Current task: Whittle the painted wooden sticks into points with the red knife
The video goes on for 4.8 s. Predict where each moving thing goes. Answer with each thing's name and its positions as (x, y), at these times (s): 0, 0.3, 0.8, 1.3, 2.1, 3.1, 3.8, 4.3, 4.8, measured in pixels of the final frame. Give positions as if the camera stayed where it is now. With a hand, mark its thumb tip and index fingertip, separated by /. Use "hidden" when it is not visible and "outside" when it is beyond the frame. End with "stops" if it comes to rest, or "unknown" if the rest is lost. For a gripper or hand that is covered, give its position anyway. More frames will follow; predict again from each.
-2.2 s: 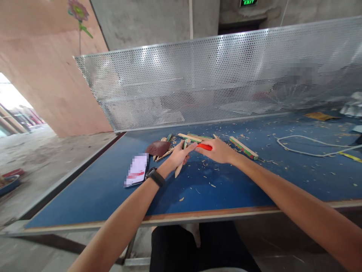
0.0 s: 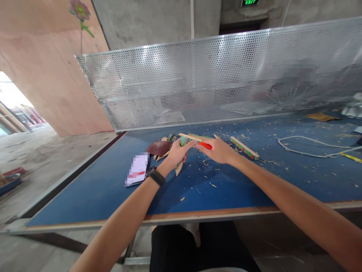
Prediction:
red utility knife: (205, 145) (205, 146) (203, 147) (202, 144) (211, 138) (206, 141) (204, 146) (205, 141) (203, 149)
pointed green-painted wooden stick: (181, 155) (182, 156) (182, 158) (183, 157) (183, 157) (185, 151) stops
left hand: (197, 140)/(188, 147) (198, 142)/(188, 150) (195, 143)/(187, 154) (195, 137)/(189, 151) (191, 139)/(186, 146) (192, 138)/(191, 141) (198, 149)/(190, 148) (194, 141)/(190, 147) (191, 150)/(189, 145)
right hand: (195, 146)/(196, 149) (196, 148)/(199, 154) (195, 148)/(198, 151) (194, 145)/(196, 141) (204, 138)/(207, 140) (200, 142)/(199, 143) (197, 147)/(195, 145) (198, 143)/(200, 142) (196, 151)/(197, 151)

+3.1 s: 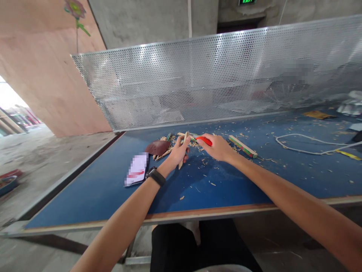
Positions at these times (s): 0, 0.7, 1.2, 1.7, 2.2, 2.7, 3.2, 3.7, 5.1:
red utility knife: (205, 141) (203, 145) (204, 140) (202, 148) (201, 145) (201, 142) (200, 140) (201, 144) (202, 147)
pointed green-painted wooden stick: (184, 150) (184, 149) (184, 146) (183, 149) (183, 147) (184, 142) (182, 142) (183, 146) (184, 148)
left hand: (191, 137)/(190, 140) (197, 149)/(189, 147) (193, 141)/(189, 146) (190, 149)/(188, 144) (190, 146)/(188, 143) (194, 137)/(188, 142) (191, 136)/(188, 142) (194, 139)/(188, 145) (196, 141)/(191, 146)
right hand: (198, 141)/(198, 142) (196, 146)/(194, 145) (197, 142)/(199, 141) (195, 151)/(196, 151) (194, 147)/(195, 147) (195, 144)/(196, 139) (194, 142)/(196, 137) (194, 146)/(192, 143) (195, 149)/(194, 149)

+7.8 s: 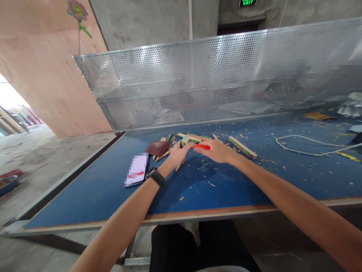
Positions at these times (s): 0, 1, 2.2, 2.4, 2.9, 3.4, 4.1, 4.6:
red utility knife: (202, 147) (201, 146) (205, 141) (206, 140) (206, 140) (205, 142) stops
pointed green-painted wooden stick: (182, 151) (183, 152) (184, 146) (184, 145) (187, 146) (184, 147) (182, 148) (182, 151)
left hand: (195, 140)/(189, 148) (194, 139)/(188, 148) (191, 144)/(191, 138) (191, 143)/(187, 132) (189, 141)/(191, 133) (184, 139)/(188, 143) (195, 139)/(190, 144) (196, 139)/(188, 147)
right hand: (194, 149)/(193, 151) (194, 147)/(195, 151) (198, 140)/(202, 147) (199, 139)/(204, 146) (198, 140)/(205, 147) (197, 143)/(198, 145) (195, 144)/(195, 141) (195, 146)/(194, 141)

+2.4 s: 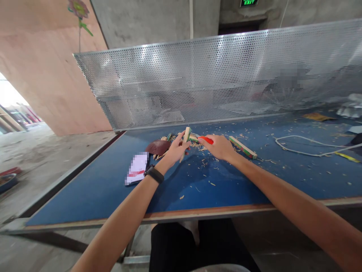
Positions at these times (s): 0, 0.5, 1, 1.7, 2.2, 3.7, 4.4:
pointed green-painted wooden stick: (184, 144) (187, 145) (184, 146) (183, 147) (183, 151) (182, 154) (181, 155)
left hand: (191, 143)/(188, 132) (189, 141)/(192, 133) (185, 139)/(188, 143) (196, 138)/(190, 144) (196, 138)/(188, 147) (193, 138)/(189, 146) (196, 140)/(190, 147)
right hand: (199, 139)/(204, 146) (199, 139)/(205, 146) (197, 142)/(199, 144) (196, 144)/(196, 141) (195, 145)/(194, 141) (195, 144)/(196, 141) (195, 146)/(194, 145)

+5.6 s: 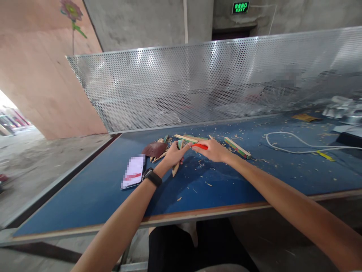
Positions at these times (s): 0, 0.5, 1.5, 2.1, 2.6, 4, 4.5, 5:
red utility knife: (200, 147) (200, 147) (198, 146) (198, 145) (197, 144) (203, 142) (205, 134) (199, 146)
pointed green-painted wooden stick: (178, 156) (178, 156) (178, 156) (177, 153) (177, 153) (187, 146) (183, 138) (181, 143)
left hand: (194, 143)/(184, 148) (193, 143)/(185, 149) (190, 141)/(183, 147) (190, 142)/(184, 146) (189, 140)/(183, 147) (191, 151)/(183, 143) (177, 136)/(172, 135) (180, 137)/(186, 144)
right hand: (193, 148)/(192, 150) (192, 149)/(193, 151) (191, 149)/(190, 149) (191, 148)/(189, 142) (191, 147)/(191, 140) (196, 144)/(204, 151) (199, 136)/(207, 146) (190, 149)/(192, 154)

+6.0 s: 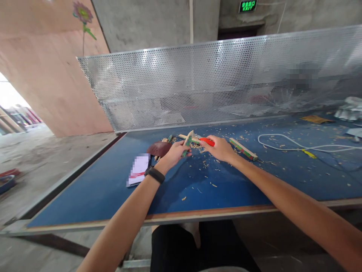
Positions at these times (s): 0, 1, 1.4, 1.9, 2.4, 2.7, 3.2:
left hand: (191, 148)/(192, 146) (184, 133)/(186, 141) (190, 140)/(187, 144) (195, 143)/(189, 143) (195, 140)/(189, 144) (192, 139)/(185, 150) (189, 139)/(191, 142)
right hand: (201, 142)/(204, 144) (198, 143)/(199, 145) (198, 144)/(198, 145) (197, 145)/(196, 142) (196, 144)/(197, 141) (204, 137)/(206, 140) (202, 140)/(204, 143)

